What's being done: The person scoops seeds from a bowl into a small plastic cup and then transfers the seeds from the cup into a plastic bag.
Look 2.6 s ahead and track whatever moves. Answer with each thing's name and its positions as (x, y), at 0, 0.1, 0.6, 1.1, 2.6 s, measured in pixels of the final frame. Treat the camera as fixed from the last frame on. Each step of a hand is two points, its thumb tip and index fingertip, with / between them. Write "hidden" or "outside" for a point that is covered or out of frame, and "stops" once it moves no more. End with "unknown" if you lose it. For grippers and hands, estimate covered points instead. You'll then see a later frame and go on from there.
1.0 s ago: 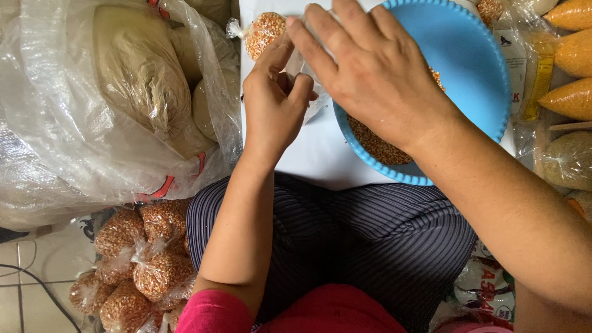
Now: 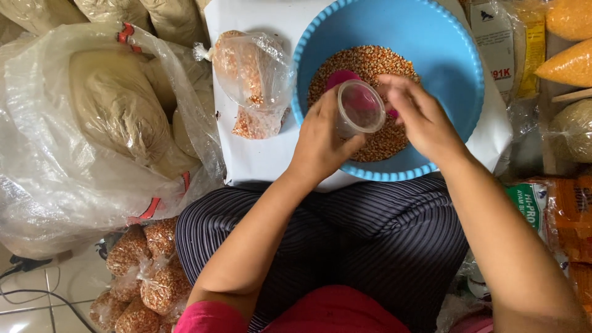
pink plastic scoop: (350, 87) (351, 86) (404, 65) hidden (402, 79)
left hand: (364, 134)/(346, 85) (365, 132)/(345, 85) (363, 135)/(342, 92) (359, 131)/(334, 94) (357, 133)/(332, 93)
right hand: (392, 93)/(380, 75) (387, 96)/(383, 80) (427, 80)/(428, 96) (378, 113)/(375, 113) (449, 99)/(444, 86)

